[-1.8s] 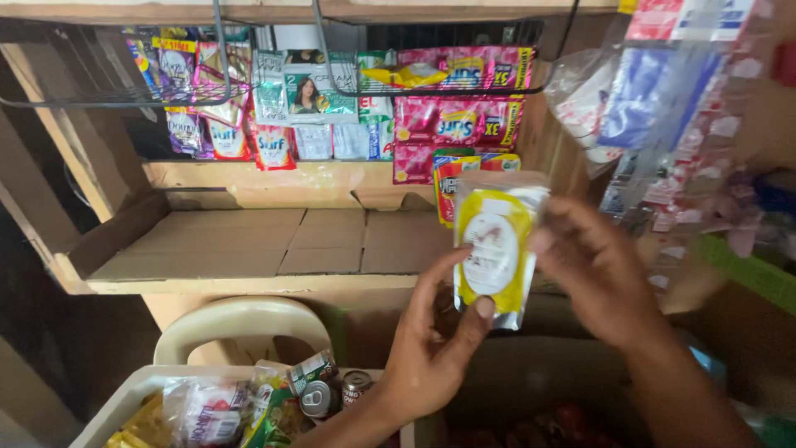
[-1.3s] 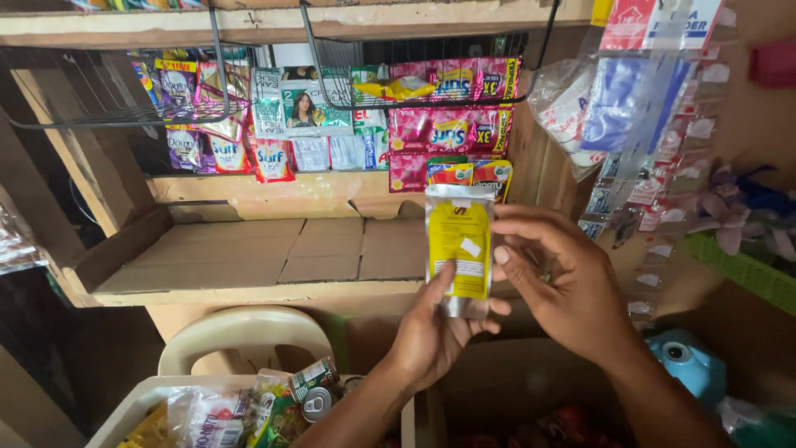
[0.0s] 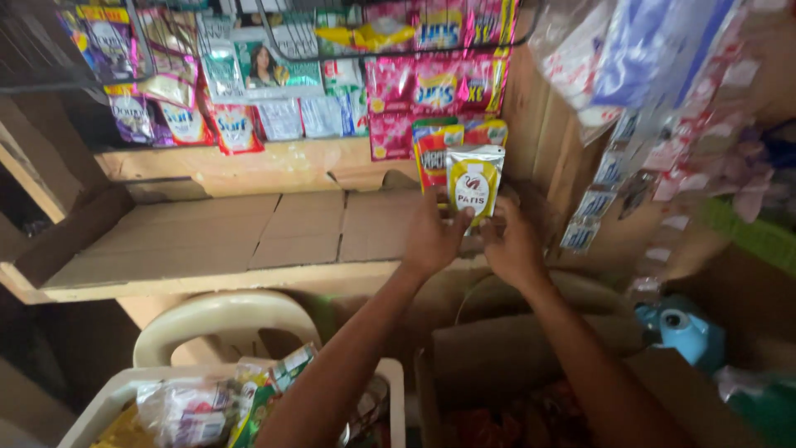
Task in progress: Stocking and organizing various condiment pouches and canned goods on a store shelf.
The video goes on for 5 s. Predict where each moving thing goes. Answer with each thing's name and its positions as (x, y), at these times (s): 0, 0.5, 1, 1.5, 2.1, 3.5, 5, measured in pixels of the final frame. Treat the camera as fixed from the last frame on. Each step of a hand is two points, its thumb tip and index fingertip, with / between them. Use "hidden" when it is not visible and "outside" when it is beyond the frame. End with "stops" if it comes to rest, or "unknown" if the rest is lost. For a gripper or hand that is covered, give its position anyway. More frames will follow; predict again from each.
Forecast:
yellow and silver Patis pouch: (473, 184) (481, 166) stops
red Datu Puti pouch: hidden hidden hidden hidden outside outside (419, 248)
left hand: (470, 208)/(454, 186) (480, 187)/(459, 170) (474, 192)/(463, 169) (479, 197)/(472, 185) (477, 206)/(468, 173) outside (397, 233)/(442, 225)
right hand: (480, 222)/(482, 201) (480, 204)/(497, 177) (487, 206)/(488, 192) (485, 209)/(485, 196) (470, 234)/(468, 226) outside (431, 305)/(445, 223)

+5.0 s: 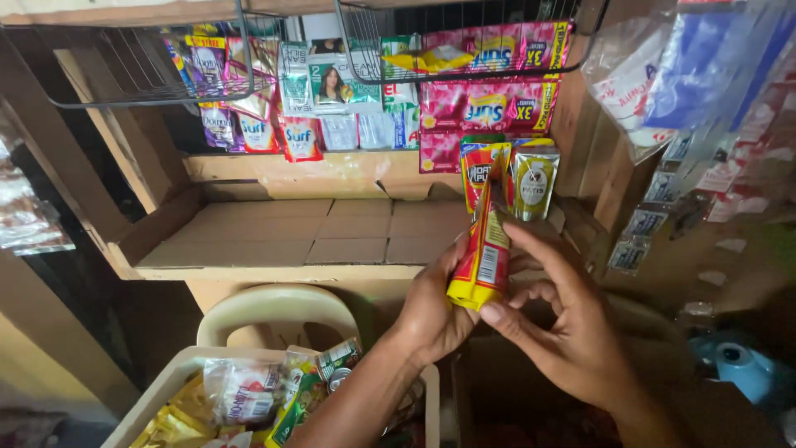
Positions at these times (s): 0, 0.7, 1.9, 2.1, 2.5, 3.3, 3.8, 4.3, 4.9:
red Datu Puti pouch: (483, 253) (506, 247) (549, 185) (549, 185) (558, 186) stops
white and red Silver Swan soy sauce pouch: outside outside outside outside outside outside outside (351, 314) (527, 182)
left hand: (458, 239)/(501, 235) (502, 259)/(481, 227) (546, 215)/(523, 192) (545, 214)/(523, 198) (517, 236)/(489, 205) outside outside/(193, 412) (358, 363)/(313, 298) (487, 203)/(518, 184)
right hand: (491, 307)/(507, 231) (510, 313)/(527, 259) (543, 236)/(550, 215) (542, 234)/(548, 214) (560, 258)/(560, 249) (261, 419)/(255, 401) outside/(240, 427) (345, 308)/(350, 282) (559, 233)/(554, 191)

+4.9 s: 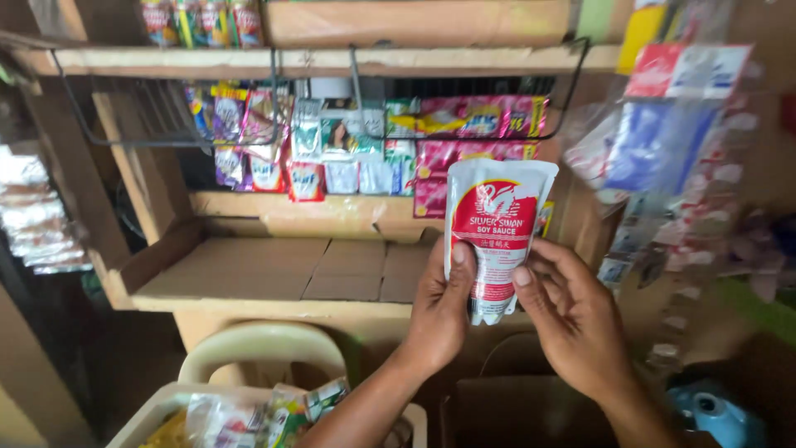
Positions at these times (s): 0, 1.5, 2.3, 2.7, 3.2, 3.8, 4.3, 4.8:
white and red Silver Swan soy sauce pouch: (495, 234) (512, 240) (494, 253) (481, 237) (481, 229) stops
left hand: (460, 250)/(486, 236) (482, 261)/(476, 230) (470, 268)/(478, 259) (464, 250)/(460, 244) (465, 244)/(460, 236) (474, 245)/(461, 240) (446, 254)/(441, 246) (289, 383)/(289, 380)
right hand: (520, 278)/(516, 243) (532, 305)/(542, 256) (477, 281)/(496, 258) (477, 271)/(502, 252) (484, 275)/(486, 254) (483, 278)/(493, 259) (494, 273)/(497, 269) (357, 351)/(356, 349)

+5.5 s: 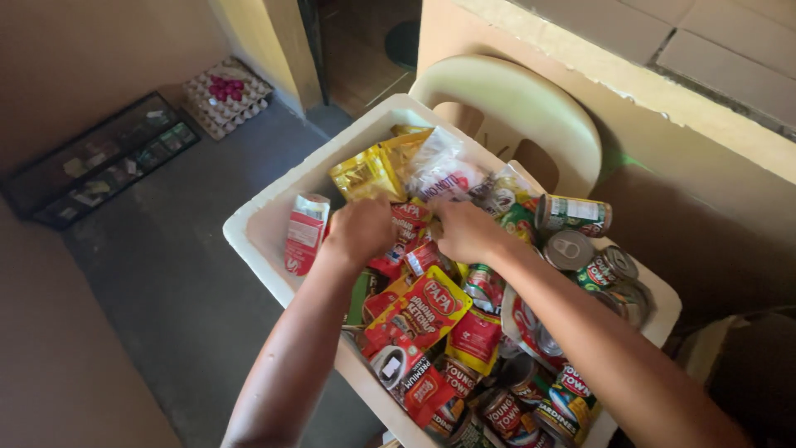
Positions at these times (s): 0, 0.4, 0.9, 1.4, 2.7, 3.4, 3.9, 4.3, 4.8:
Papa banana ketchup pouch: (403, 234) (411, 220) (482, 197) outside hidden hidden outside outside outside
left hand: (395, 222)/(378, 204) (406, 250)/(387, 184) (478, 232)/(476, 206) outside unknown
right hand: (433, 227)/(429, 209) (422, 224)/(433, 199) (498, 196)/(499, 178) outside unknown

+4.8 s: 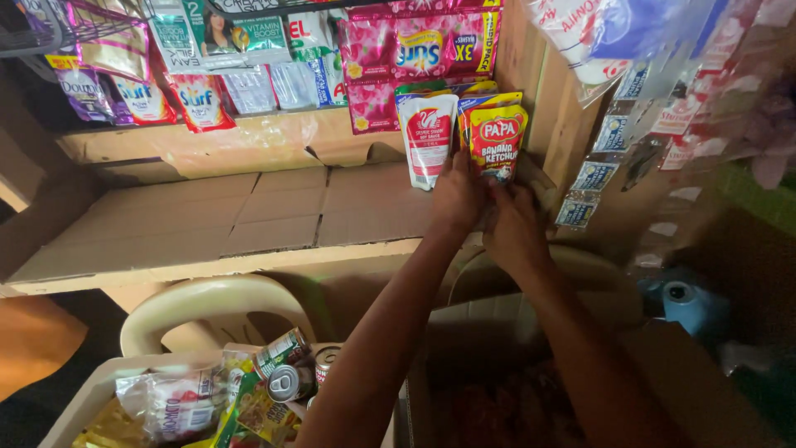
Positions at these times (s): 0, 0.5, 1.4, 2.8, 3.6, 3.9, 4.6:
Papa banana ketchup pouch: (496, 144) (503, 148) hidden (518, 139) stops
green Del Monte tomato sauce pouch: hidden hidden hidden (236, 356) (450, 128) (480, 121) (435, 142)
left hand: (488, 179)/(466, 149) (491, 183)/(468, 167) (222, 428)/(217, 418) (219, 416)/(216, 374) (402, 155)/(407, 113) (429, 140)/(436, 100) (416, 177)/(444, 144)
right hand: (496, 217)/(493, 178) (498, 211)/(502, 187) (257, 405)/(248, 389) (259, 331)/(258, 325) (475, 192)/(481, 136) (467, 234)/(469, 175) (465, 253)/(508, 196)

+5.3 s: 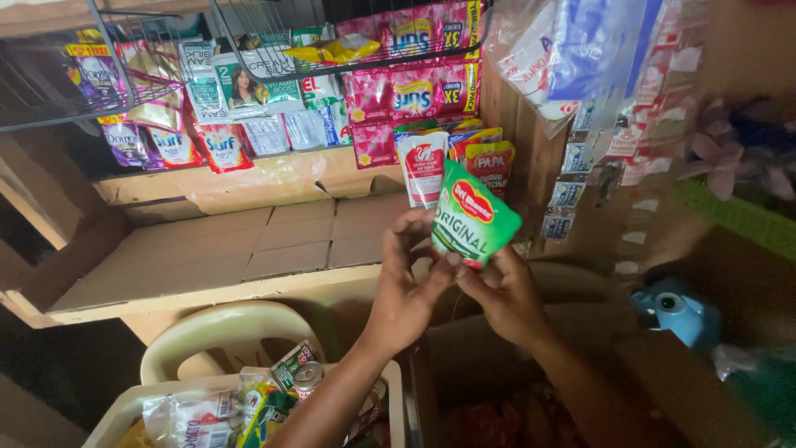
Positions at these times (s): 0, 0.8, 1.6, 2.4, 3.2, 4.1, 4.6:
green Del Monte tomato sauce pouch: (470, 220) (437, 175) (428, 176) hidden hidden (415, 179) (415, 179)
green Datu Puti vinegar pouch: (264, 417) (264, 417) (264, 417) (264, 417) (221, 444) (176, 320) (231, 217)
left hand: (456, 260)/(438, 210) (437, 199)/(416, 184) (440, 200)/(417, 182) (217, 385)/(218, 374) outside (143, 380)/(139, 343) (213, 267)/(190, 238)
right hand: (462, 270)/(466, 232) (440, 213)/(452, 191) (447, 228)/(446, 212) (293, 315)/(291, 311) outside/(238, 426) (186, 358)/(179, 334) (258, 255)/(253, 233)

